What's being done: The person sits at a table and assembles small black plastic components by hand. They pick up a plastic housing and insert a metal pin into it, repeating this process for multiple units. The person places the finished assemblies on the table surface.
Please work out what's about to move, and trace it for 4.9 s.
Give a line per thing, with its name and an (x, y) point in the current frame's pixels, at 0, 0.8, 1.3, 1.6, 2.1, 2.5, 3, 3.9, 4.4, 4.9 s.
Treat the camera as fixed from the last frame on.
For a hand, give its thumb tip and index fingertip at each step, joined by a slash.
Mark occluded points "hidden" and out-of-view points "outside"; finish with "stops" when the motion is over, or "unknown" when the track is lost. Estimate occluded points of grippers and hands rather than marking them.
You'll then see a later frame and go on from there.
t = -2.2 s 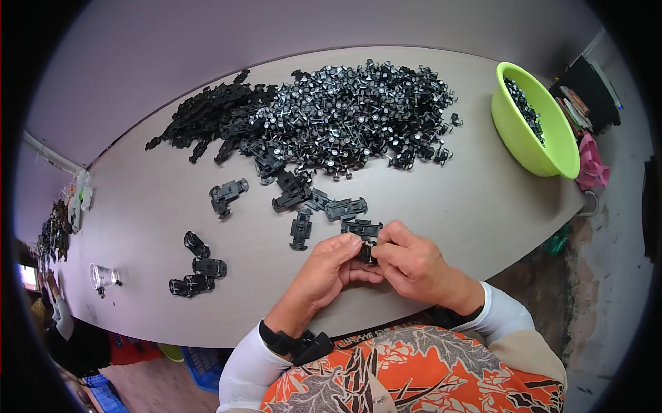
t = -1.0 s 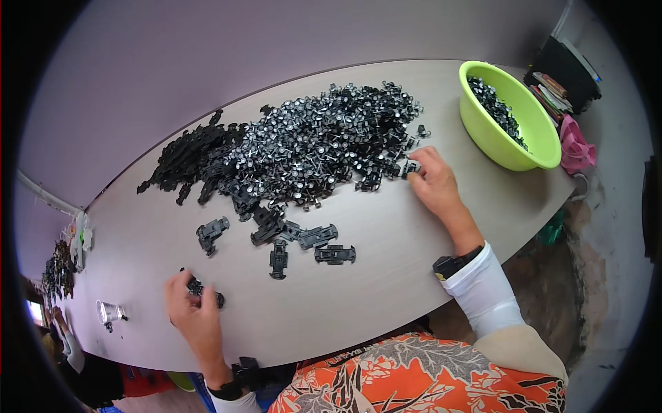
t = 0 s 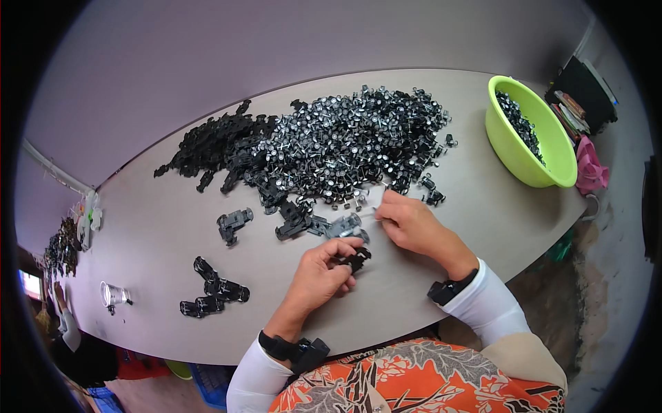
black plastic housing: (354, 259) (338, 254) (336, 256) (342, 262) (337, 259) (360, 270) (362, 274) (361, 285) (365, 277) (367, 275)
cluster of metal axle pins: hidden (394, 219) (380, 224) (378, 240) (377, 260) stops
metal axle pin with wheels: hidden hidden hidden (414, 224) (414, 224) (413, 242) stops
left hand: (347, 269)/(354, 258) (331, 265)/(339, 250) (328, 268)/(339, 248) (333, 273)/(346, 256) (326, 272)/(340, 251) (355, 271)/(358, 264) (357, 271)/(358, 269) (359, 274)/(365, 272) (355, 270)/(357, 272) (355, 270)/(359, 269)
right hand: (388, 220)/(379, 215) (407, 246)/(403, 244) (396, 253)/(387, 248) (418, 257)/(413, 253) (402, 277)/(400, 274) (410, 226)/(416, 218) (395, 267)/(391, 252) (375, 293)/(368, 274) (448, 199)/(440, 192) (442, 201)/(437, 194)

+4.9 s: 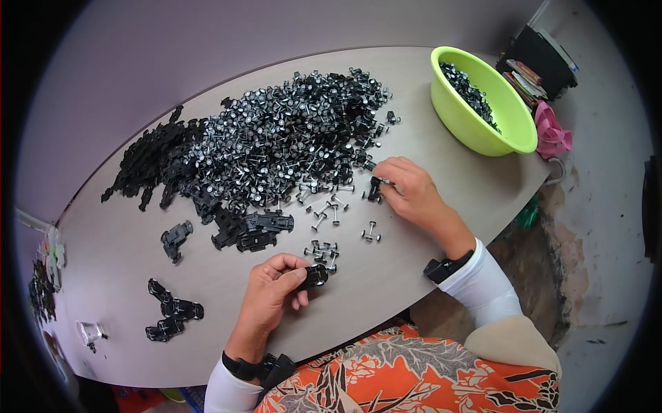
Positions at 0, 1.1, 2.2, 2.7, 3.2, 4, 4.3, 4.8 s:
black plastic housing: (312, 276) (307, 278) (194, 315) (191, 313) stops
black plastic housing: (178, 233) (178, 233) (178, 233) (184, 231) (257, 270) (307, 283) (309, 293) (305, 282)
metal axle pin with wheels: (370, 232) (370, 232) (370, 232) (370, 232) (368, 252) (311, 284) (321, 293) (319, 281)
black gearbox with metal axle: (376, 184) (315, 275) hidden hidden hidden hidden hidden hidden
left hand: (302, 270)/(308, 268) (301, 266)/(303, 276) (200, 309)/(190, 320) (186, 235)/(177, 229) (243, 253)/(257, 249) (307, 267)/(313, 272) (307, 274)/(316, 279) (309, 278)/(308, 268)
right hand: (390, 183)/(382, 176) (330, 278)/(326, 277) (384, 241)/(371, 237) (375, 248)/(372, 238) (374, 259)/(371, 249) (329, 289)/(315, 272) (329, 297)/(315, 282) (384, 197)/(374, 197)

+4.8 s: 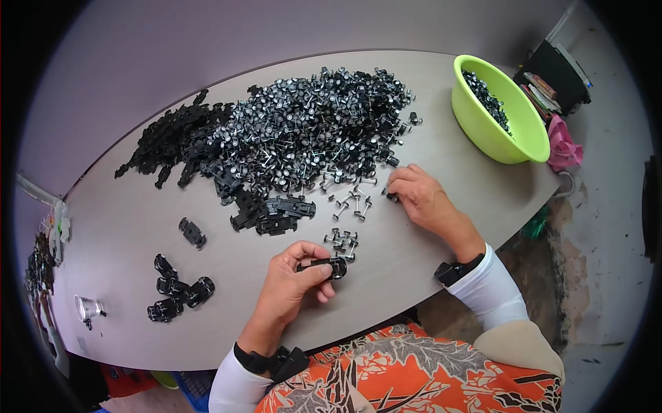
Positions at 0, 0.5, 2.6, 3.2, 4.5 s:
black plastic housing: (324, 268) (330, 269) (165, 286) stops
black plastic housing: (191, 232) (191, 232) (193, 222) (327, 254) (337, 280)
black gearbox with metal axle: (392, 194) (340, 269) hidden hidden hidden
left hand: (327, 266)/(326, 256) (315, 252)/(341, 256) (194, 230)/(184, 206) (316, 252)/(325, 235) (326, 265)/(337, 270)
right hand: (403, 194)/(394, 192) (357, 278)/(350, 272) (371, 227)/(358, 215) (369, 283)/(361, 278) (343, 296)/(341, 277)

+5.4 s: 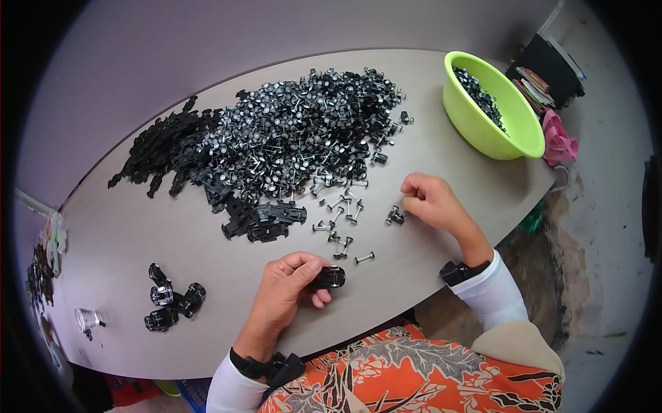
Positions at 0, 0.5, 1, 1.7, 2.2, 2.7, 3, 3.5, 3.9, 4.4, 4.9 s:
black plastic housing: (325, 278) (330, 268) (323, 272) (324, 284) (246, 293) (187, 295) (189, 286) stops
black plastic housing: (268, 231) (268, 231) (268, 231) (268, 231) (268, 231) (268, 231) (268, 231) (279, 242) (289, 252) (319, 268) (319, 282)
black gearbox with metal axle: (395, 216) (390, 217) (327, 269) (328, 281) hidden hidden hidden hidden hidden hidden hidden
metal axle pin with wheels: (364, 258) (364, 258) (364, 258) (364, 258) (364, 258) (364, 258) (356, 254) (381, 251) (379, 250) (331, 270) (327, 268)
left hand: (316, 261)/(326, 266) (301, 246)/(331, 258) (311, 255)/(330, 265) (316, 265)/(332, 280) (316, 282)/(311, 292) (193, 299)/(178, 302) (237, 251)/(228, 238) (282, 254)/(275, 245) (296, 256)/(291, 243) (315, 255)/(317, 259) (322, 266)/(326, 270)
right hand: (406, 204)/(405, 202) (398, 220)/(394, 216) (341, 278)/(334, 274) (337, 296)/(343, 292) (328, 295)/(310, 288) (369, 247)/(362, 240) (363, 256)/(359, 250) (378, 253)/(373, 243) (382, 255)/(376, 242) (333, 279)/(317, 254) (332, 291)/(320, 271)

